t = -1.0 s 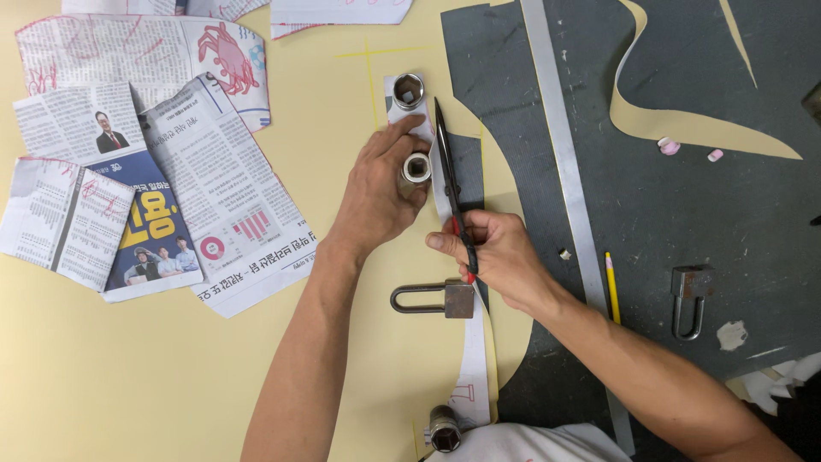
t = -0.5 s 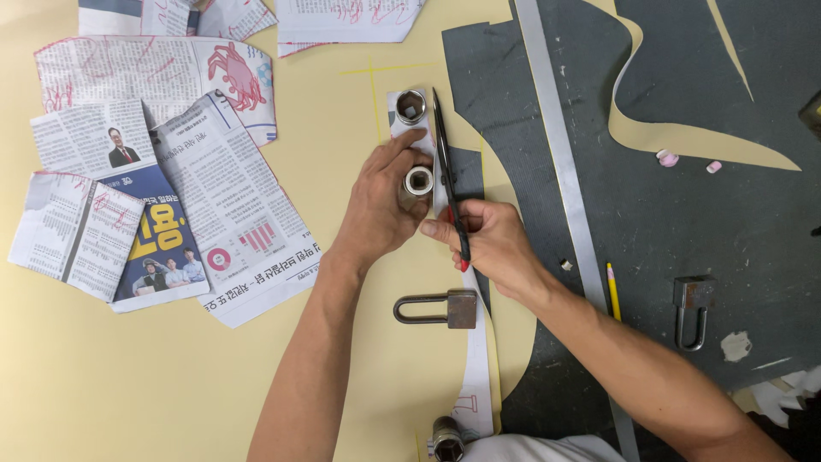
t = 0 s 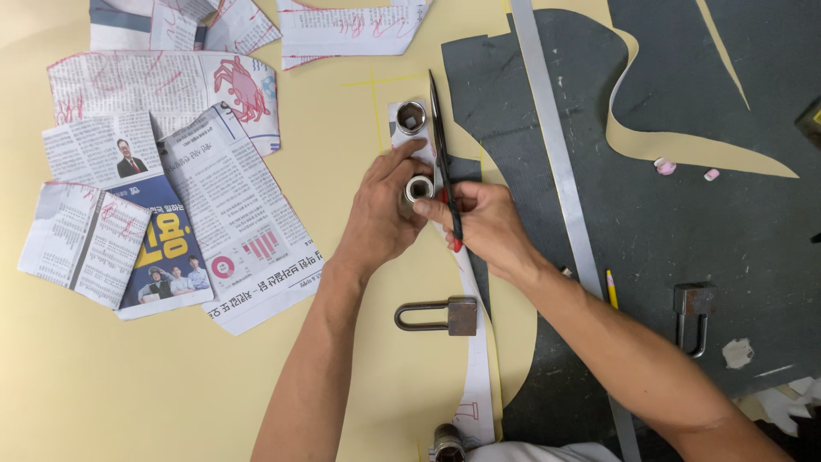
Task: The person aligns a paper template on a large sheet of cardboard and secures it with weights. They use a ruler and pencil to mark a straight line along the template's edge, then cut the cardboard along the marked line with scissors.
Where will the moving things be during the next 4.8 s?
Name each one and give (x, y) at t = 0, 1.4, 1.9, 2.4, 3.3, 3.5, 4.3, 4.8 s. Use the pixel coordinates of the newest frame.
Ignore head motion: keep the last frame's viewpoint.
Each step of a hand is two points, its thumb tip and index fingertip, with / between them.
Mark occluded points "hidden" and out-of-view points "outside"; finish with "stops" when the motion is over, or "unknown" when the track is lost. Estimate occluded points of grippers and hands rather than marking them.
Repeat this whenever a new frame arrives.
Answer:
black scissors with red handle: (444, 172) (736, 274) (754, 301) stops
dark brown long-shackle padlock: (445, 316) (445, 316) (445, 316) (445, 316) (456, 302) (461, 304) (500, 347) (494, 359)
silver long-shackle padlock: (694, 313) (694, 313) (687, 296) (495, 255) (484, 222) stops
left hand: (426, 211)/(426, 176) (459, 304)/(446, 273) (474, 350)/(445, 280) (475, 346)/(439, 271) (473, 347)/(459, 264) (473, 347)/(459, 265) (471, 337)/(462, 254) (471, 338)/(463, 255)
right hand: (420, 209)/(432, 216) (708, 305)/(759, 284) (658, 278)/(703, 251) (500, 264)/(479, 227) (475, 328)/(474, 286) (483, 332)/(484, 293) (489, 377)/(489, 342) (483, 394)/(483, 368)

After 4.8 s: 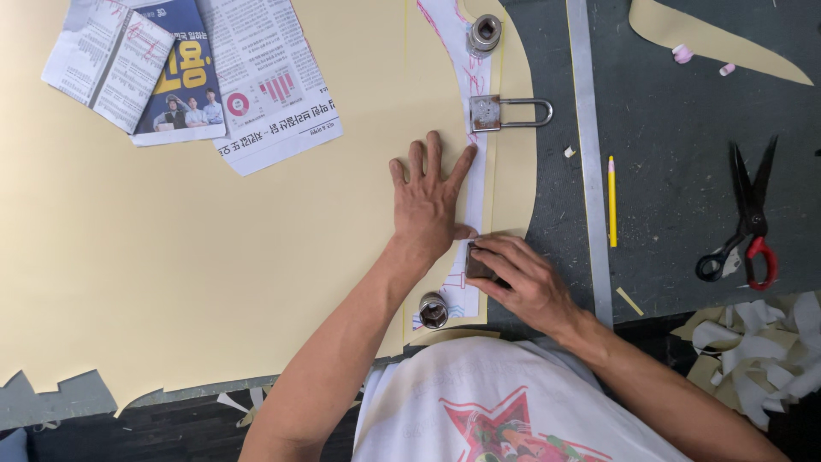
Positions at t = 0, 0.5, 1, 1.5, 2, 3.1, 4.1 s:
black scissors with red handle: (750, 219) (750, 219) (750, 219) (750, 219) (747, 191) (468, 382) (318, 434)
dark brown long-shackle padlock: (488, 262) (487, 264) (490, 253) (482, 245) stops
left hand: (468, 240)/(471, 144) (466, 233)/(473, 149) (469, 233)/(477, 150) (469, 194)/(463, 140) (431, 249)/(430, 226) (385, 327)/(402, 300) (302, 374)/(319, 320)
right hand: (473, 284)/(477, 252) (477, 287)/(475, 256) (487, 274)/(490, 236) (662, 204)/(705, 184) (693, 214)/(725, 200) (443, 434)/(456, 398) outside

